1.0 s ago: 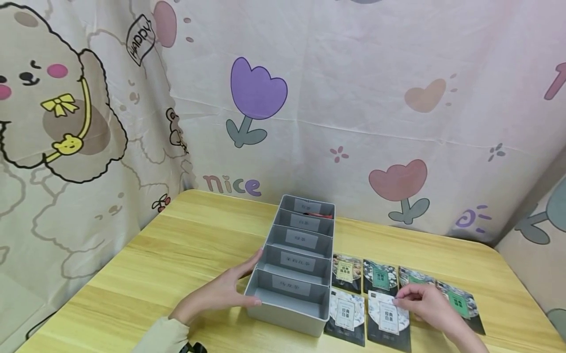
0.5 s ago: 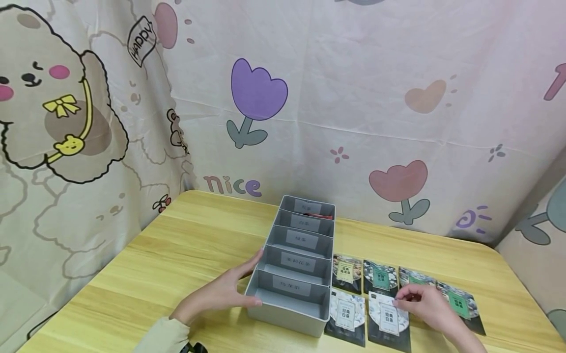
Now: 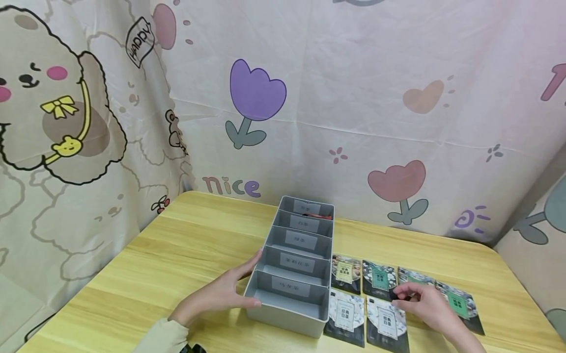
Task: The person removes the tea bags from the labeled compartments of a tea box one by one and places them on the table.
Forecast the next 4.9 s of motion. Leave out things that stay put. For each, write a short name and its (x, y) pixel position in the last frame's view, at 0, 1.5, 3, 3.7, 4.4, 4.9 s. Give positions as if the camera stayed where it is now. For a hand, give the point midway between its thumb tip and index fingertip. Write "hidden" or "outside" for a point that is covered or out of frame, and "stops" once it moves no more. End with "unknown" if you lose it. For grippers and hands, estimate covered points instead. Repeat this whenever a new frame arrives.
right hand: (390, 302) (379, 266) (321, 216) (320, 222) (319, 219) (319, 214)

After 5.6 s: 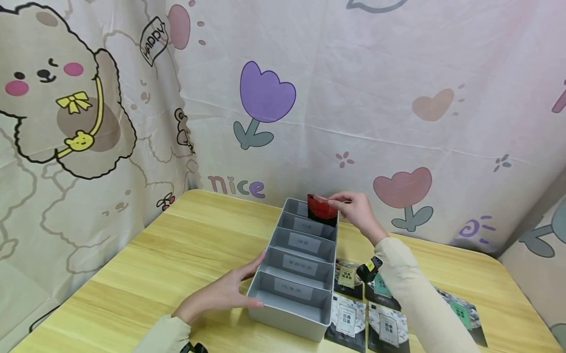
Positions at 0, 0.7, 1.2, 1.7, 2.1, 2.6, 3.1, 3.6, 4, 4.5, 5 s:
red and black tea bag: (322, 210) (328, 214) (334, 229) (337, 242) (350, 260) (368, 279) (392, 300) (432, 322) (444, 335) (439, 343) (437, 343)
right hand: (324, 203) (333, 201) (340, 217) (347, 230) (356, 246) (373, 267) (394, 282) (432, 302) (442, 315) (439, 326) (435, 326)

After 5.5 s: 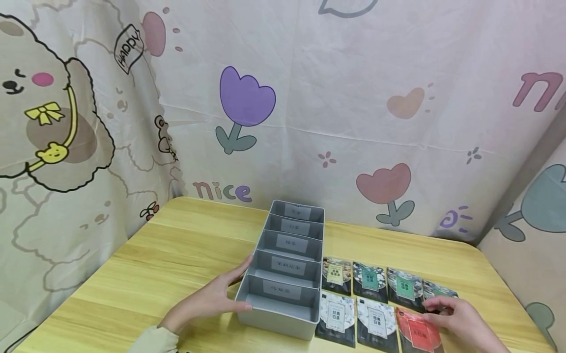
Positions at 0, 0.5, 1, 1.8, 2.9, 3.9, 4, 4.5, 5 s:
red and black tea bag: (420, 333) (401, 330) stops
right hand: (419, 315) (413, 304) (380, 259) (315, 215) (308, 227) (306, 218) (305, 215) (306, 201) (304, 212)

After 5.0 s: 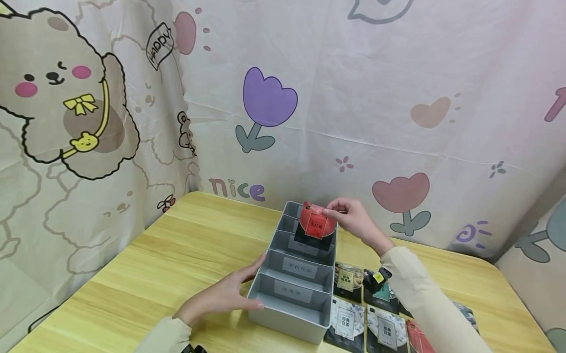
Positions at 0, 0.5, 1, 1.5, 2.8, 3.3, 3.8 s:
red and black tea bag: (316, 227) (321, 244) (342, 272) (353, 296) hidden hidden outside
right hand: (319, 215) (326, 233) (347, 258) (354, 277) unknown

